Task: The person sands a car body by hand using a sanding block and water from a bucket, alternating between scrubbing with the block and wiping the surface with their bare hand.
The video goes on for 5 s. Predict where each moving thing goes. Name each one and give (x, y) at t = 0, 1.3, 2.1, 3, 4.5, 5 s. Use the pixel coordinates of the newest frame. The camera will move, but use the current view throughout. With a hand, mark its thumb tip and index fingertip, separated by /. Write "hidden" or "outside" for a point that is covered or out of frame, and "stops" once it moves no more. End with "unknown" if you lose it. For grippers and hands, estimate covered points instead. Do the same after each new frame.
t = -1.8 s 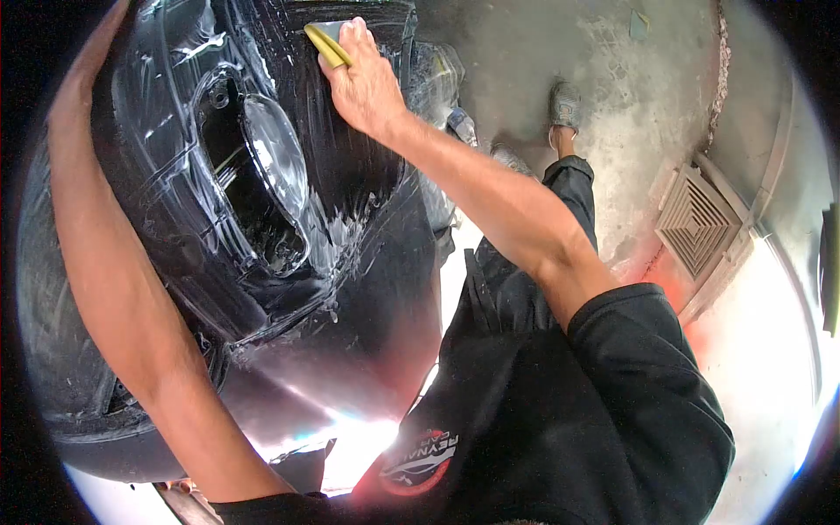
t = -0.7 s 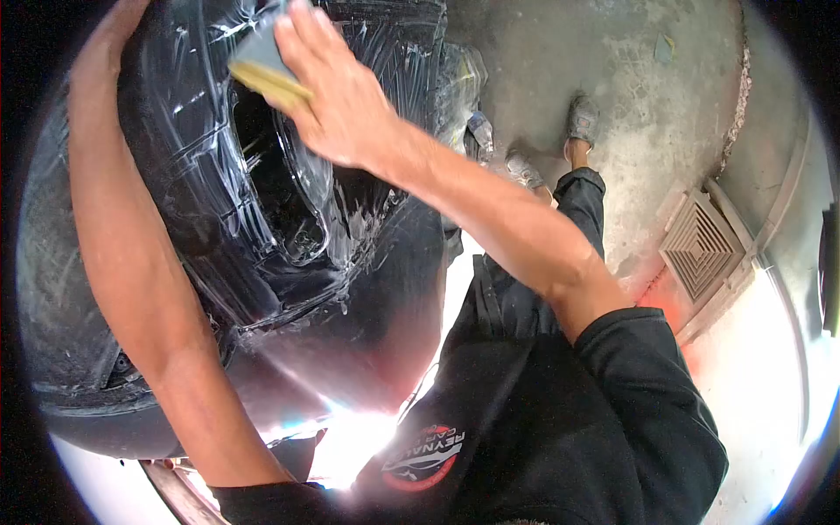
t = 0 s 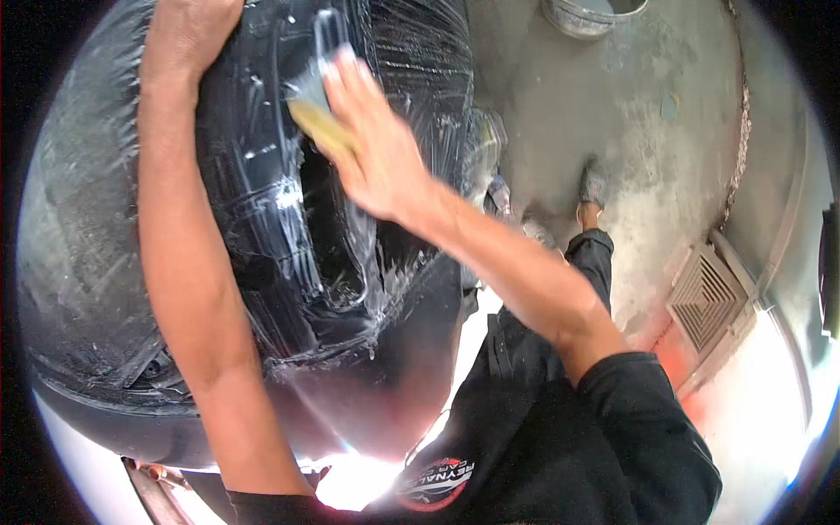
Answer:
yellow sanding block with grey sandpaper: (320, 112) (379, 213) (362, 38) (343, 11) (313, 34) (340, 20)
right hand: (328, 136)/(310, 91) (360, 207)/(375, 143) (359, 87)/(352, 51) (332, 54)/(333, 14) (317, 51)/outside (328, 46)/(341, 10)

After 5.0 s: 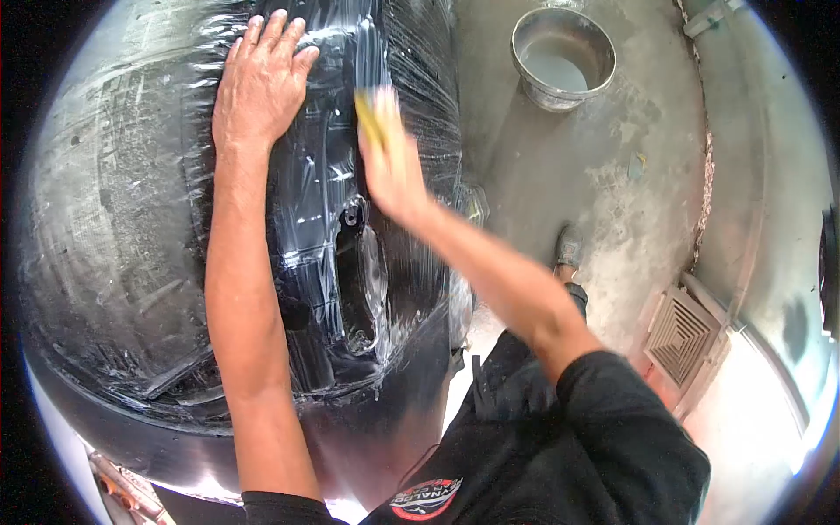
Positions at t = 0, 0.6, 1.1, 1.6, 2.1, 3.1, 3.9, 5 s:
yellow sanding block with grey sandpaper: (371, 118) (401, 127) (377, 220) (393, 291) (405, 292) (533, 216) (576, 123) (565, 91)
left hand: (309, 48)/(296, 18) (314, 50)/(298, 25) (314, 55)/(298, 28) (326, 54)/(306, 30) (327, 54)/(305, 35) (314, 104)/(268, 70) (404, 298)/(361, 271) (646, 284)/(637, 261)
right hand: (363, 140)/(371, 107) (393, 140)/(400, 113) (372, 256)/(384, 205) (388, 288)/(384, 254) (402, 292)/(405, 257) (529, 219)/(522, 210) (573, 133)/(569, 133) (572, 91)/(567, 85)

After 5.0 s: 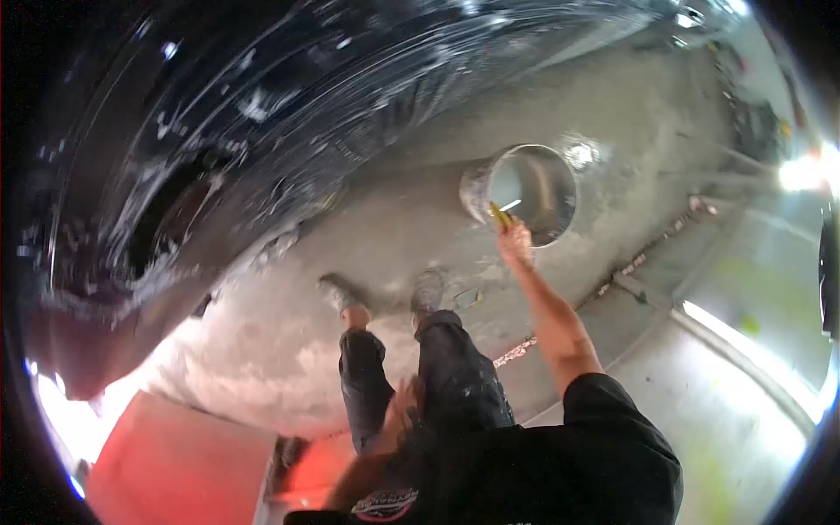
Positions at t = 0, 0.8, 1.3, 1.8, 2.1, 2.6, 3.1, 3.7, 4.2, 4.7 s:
yellow sanding block with grey sandpaper: (499, 217) (497, 204) (495, 202) (488, 202) (486, 207) (470, 241) (473, 217) hidden hidden (475, 169)
grey water bucket: (522, 194) (509, 198) (496, 205) (524, 210) (525, 213) (508, 219) (481, 216) stops
left hand: (398, 397)/(406, 373) (339, 313)/(343, 298) (329, 271)/(325, 257) (270, 279)/(262, 267) (204, 272)/(187, 271) (194, 232)/(181, 221) (237, 209)/(216, 203) (236, 213)/(221, 215) (239, 216)/(217, 216) (251, 214)/(219, 215)
right hand: (502, 223)/(506, 215) (492, 210)/(499, 199) (486, 207)/(493, 212) (490, 214)/(494, 212) (492, 216)/(494, 216) (477, 250)/(480, 248) (472, 226)/(480, 220) (472, 224)/(479, 221) (461, 216)/(467, 214) (471, 174)/(466, 150)

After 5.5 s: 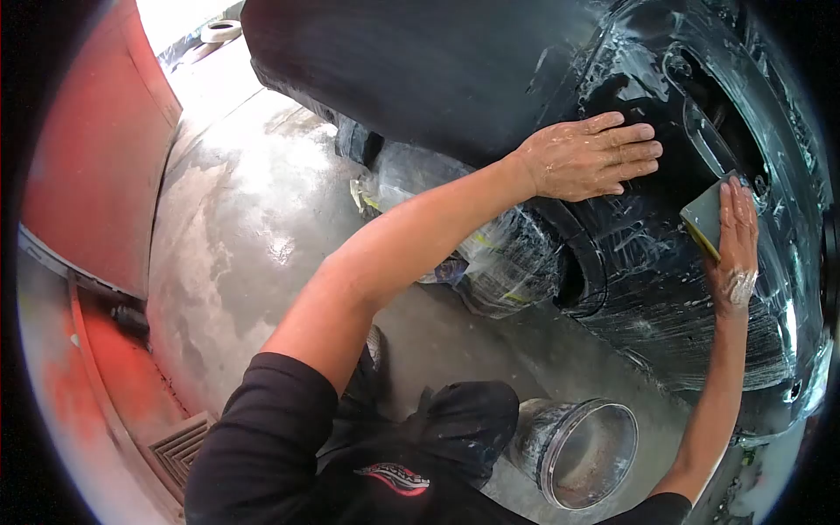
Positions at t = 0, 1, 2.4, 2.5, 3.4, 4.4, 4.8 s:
yellow sanding block with grey sandpaper: (709, 218) (692, 185) (696, 193) (700, 197) (707, 208) (731, 219) (730, 222)
right hand: (712, 230)/(722, 183) (701, 206)/(714, 156) (703, 220)/(715, 163) (710, 225)/(724, 174) (713, 240)/(738, 202) (733, 246)/(760, 208) (726, 250)/(758, 210)

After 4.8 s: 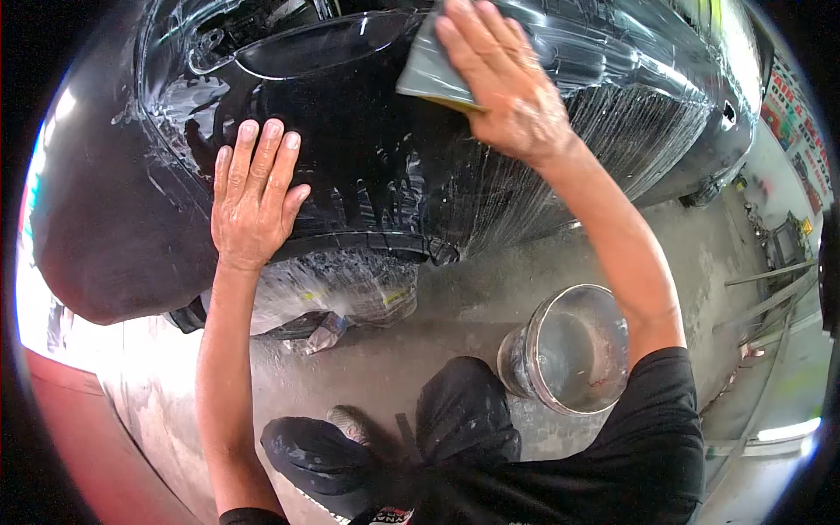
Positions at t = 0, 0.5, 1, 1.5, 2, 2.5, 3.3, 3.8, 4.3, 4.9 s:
yellow sanding block with grey sandpaper: (438, 68) (462, 93) (462, 124) (303, 144) (317, 119) (242, 134) (286, 137) (323, 143) (260, 153) (235, 152)
right hand: (476, 94)/(448, 20) (485, 103)/(449, 46) (483, 125)/(441, 79) (362, 143)/(313, 88) (343, 130)/(298, 71) (284, 136)/(250, 80) (342, 127)/(284, 85) (347, 139)/(303, 95) (286, 149)/(248, 110) (274, 158)/(237, 102)

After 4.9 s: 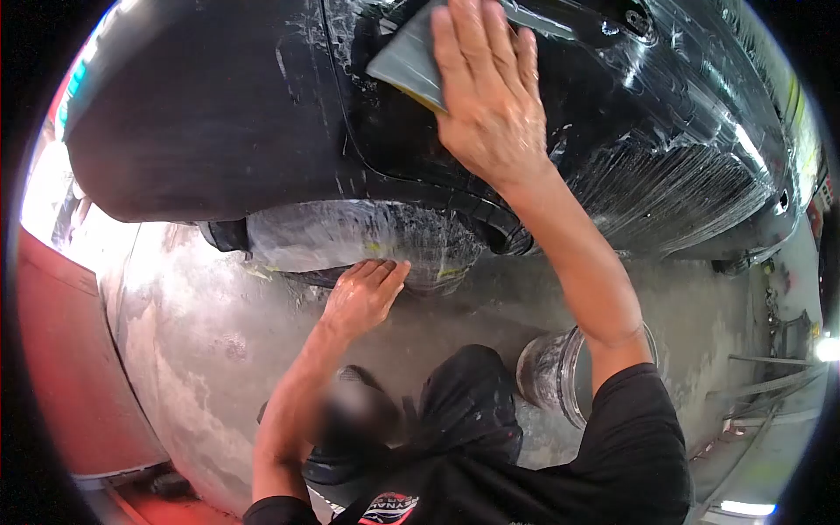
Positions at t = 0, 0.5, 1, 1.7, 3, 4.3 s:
yellow sanding block with grey sandpaper: (411, 63) (455, 70) (355, 51) (405, 130) (423, 210) (467, 225)
right hand: (447, 89)/(444, 16) (475, 80)/(477, 11) (407, 69)/outside (448, 144)/(421, 93) (448, 208)/(429, 169) (481, 218)/(460, 188)

